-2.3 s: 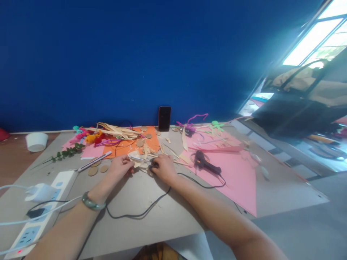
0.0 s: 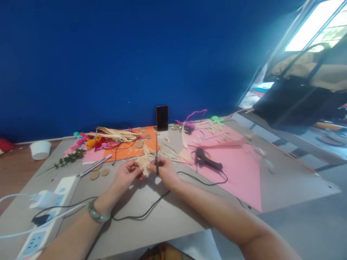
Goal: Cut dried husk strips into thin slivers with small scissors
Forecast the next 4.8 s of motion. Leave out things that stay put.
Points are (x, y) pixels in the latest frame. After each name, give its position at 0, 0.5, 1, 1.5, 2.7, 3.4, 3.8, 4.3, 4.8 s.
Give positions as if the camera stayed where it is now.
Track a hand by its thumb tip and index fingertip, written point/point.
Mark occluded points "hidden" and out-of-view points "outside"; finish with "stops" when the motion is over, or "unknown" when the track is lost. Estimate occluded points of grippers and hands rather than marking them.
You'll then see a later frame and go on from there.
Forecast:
small black-handled scissors: (157, 161) (160, 155) (156, 158) (155, 157) (158, 156) (154, 165) (151, 168) stops
wide pale dried husk piece: (144, 165) (143, 166) (142, 170) (138, 166) (145, 165) (137, 171) (137, 170) (137, 171) (138, 173)
left hand: (145, 168)/(143, 168) (146, 168)/(143, 170) (145, 169)/(146, 169) (140, 164)/(141, 163) (130, 161)/(133, 154) (138, 163)/(137, 163) (139, 164)/(139, 166) stops
right hand: (147, 166)/(152, 167) (148, 165)/(152, 165) (146, 168)/(151, 169) (145, 167)/(148, 170) (154, 164)/(157, 166) (153, 181)/(162, 169) (152, 181)/(163, 171) (154, 180)/(166, 172) (155, 179)/(168, 171)

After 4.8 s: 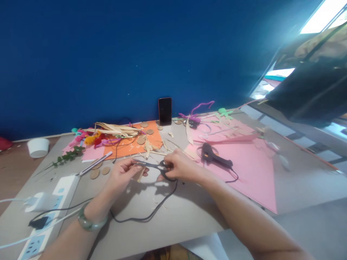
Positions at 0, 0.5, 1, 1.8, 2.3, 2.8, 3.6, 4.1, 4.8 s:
small black-handled scissors: (156, 167) (158, 166) (161, 157) (167, 145) (183, 136) (183, 164) (191, 193) (181, 190) (181, 191)
wide pale dried husk piece: (141, 172) (141, 172) (139, 168) (131, 157) (126, 149) (126, 149) (126, 149) (129, 146) (130, 148)
left hand: (142, 165)/(144, 164) (142, 166)/(144, 166) (139, 161)/(141, 162) (128, 156)/(129, 157) (132, 160)/(133, 161) (132, 158)/(134, 159) (122, 148)/(123, 151) (125, 147)/(127, 149) (126, 149)/(130, 150)
right hand: (159, 180)/(173, 171) (163, 173)/(173, 170) (161, 164)/(173, 163) (163, 150)/(170, 153) (175, 139)/(177, 141) (182, 170)/(191, 174) (194, 196)/(202, 201) (190, 195)/(192, 197) (193, 196)/(195, 198)

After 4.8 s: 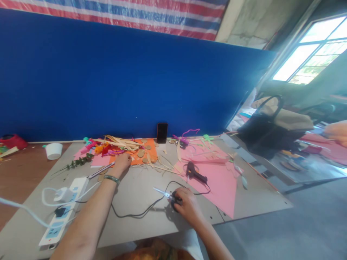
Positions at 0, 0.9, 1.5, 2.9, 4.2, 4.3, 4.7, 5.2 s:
small black-handled scissors: (169, 196) (153, 175) (160, 175) (156, 170) (146, 183) stops
wide pale dried husk piece: (132, 159) (136, 182) (142, 178) (140, 172) (131, 166) stops
left hand: (129, 159)/(131, 161) (133, 182)/(136, 183) (144, 173)/(144, 170) (143, 176)/(143, 176) (133, 167)/(132, 167) (134, 167)/(132, 167) (135, 168)/(134, 168) (136, 170)/(133, 167)
right hand: (176, 201)/(177, 202) (157, 175)/(159, 173) (153, 179)/(155, 182) (149, 172)/(152, 175) (140, 191)/(149, 189) stops

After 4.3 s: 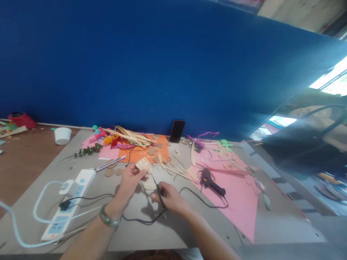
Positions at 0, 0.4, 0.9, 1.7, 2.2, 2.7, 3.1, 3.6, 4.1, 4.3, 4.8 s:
wide pale dried husk piece: (143, 167) (144, 168) (144, 169) (146, 170) (146, 170) (148, 175) (149, 174) (146, 171) stops
left hand: (147, 169)/(144, 168) (149, 170)/(147, 169) (149, 172)/(145, 168) (150, 174)/(148, 161) (149, 174)/(148, 162) (152, 178)/(151, 166) (153, 179)/(153, 170) (150, 174)/(149, 163) (149, 171)/(144, 158) stops
right hand: (151, 197)/(160, 196) (151, 196)/(161, 196) (151, 196)/(161, 196) (152, 198)/(163, 198) (152, 198)/(164, 199) (150, 197)/(162, 197) (151, 195)/(163, 200) (155, 194)/(166, 196) (155, 200)/(167, 200) stops

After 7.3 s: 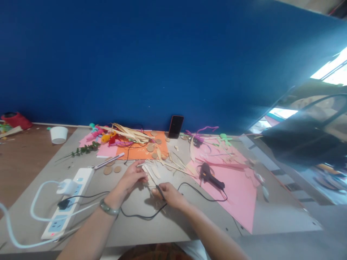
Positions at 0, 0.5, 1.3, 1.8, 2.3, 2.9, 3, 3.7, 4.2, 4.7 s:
small black-handled scissors: (157, 186) (165, 172) (162, 166) (158, 170) (160, 164) (163, 166) (161, 171) (156, 182) stops
wide pale dried husk piece: (147, 171) (149, 181) (154, 171) (151, 173) (151, 170) (148, 167) (145, 165) stops
left hand: (149, 173)/(146, 161) (144, 172)/(144, 162) (152, 172)/(151, 170) (152, 170)/(150, 172) (149, 168)/(150, 166) (148, 166)/(144, 167) (145, 164)/(142, 164) stops
right hand: (150, 191)/(162, 196) (161, 178)/(170, 181) (155, 174)/(160, 174) (151, 177)/(159, 177) (152, 173)/(157, 173) (153, 171)/(161, 173) (153, 175)/(161, 176) (150, 189)/(161, 187) (151, 189)/(162, 189) (152, 190)/(164, 188)

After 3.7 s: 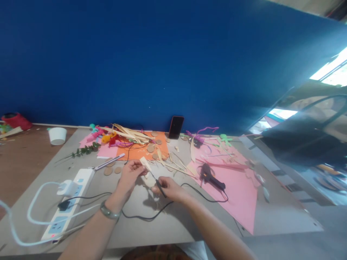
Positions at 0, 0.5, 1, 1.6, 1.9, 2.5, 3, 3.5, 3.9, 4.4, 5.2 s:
small black-handled scissors: (157, 183) (158, 183) (158, 183) (158, 182) (159, 182) (158, 169) (156, 171) (154, 176) (168, 170) (162, 173) (158, 182)
wide pale dried husk piece: (146, 166) (145, 166) (146, 167) (148, 171) (149, 172) (149, 182) (149, 182) (149, 182) (160, 178) (150, 168) (146, 165)
left hand: (147, 166)/(142, 164) (147, 166)/(142, 165) (146, 166)/(142, 166) (150, 170)/(146, 170) (148, 169)/(145, 169) (141, 165)/(138, 166) (140, 172)/(140, 170) (139, 172)/(139, 168) (141, 171)/(140, 170) (148, 167)/(145, 171) (147, 166)/(144, 169)
right hand: (151, 190)/(162, 188) (152, 190)/(163, 190) (152, 191)/(165, 189) (151, 189)/(163, 189) (153, 186)/(165, 188) (159, 176)/(166, 177) (158, 177)/(162, 177) (159, 182)/(163, 181) (167, 177)/(173, 176) (154, 180)/(163, 178) (152, 187)/(163, 189)

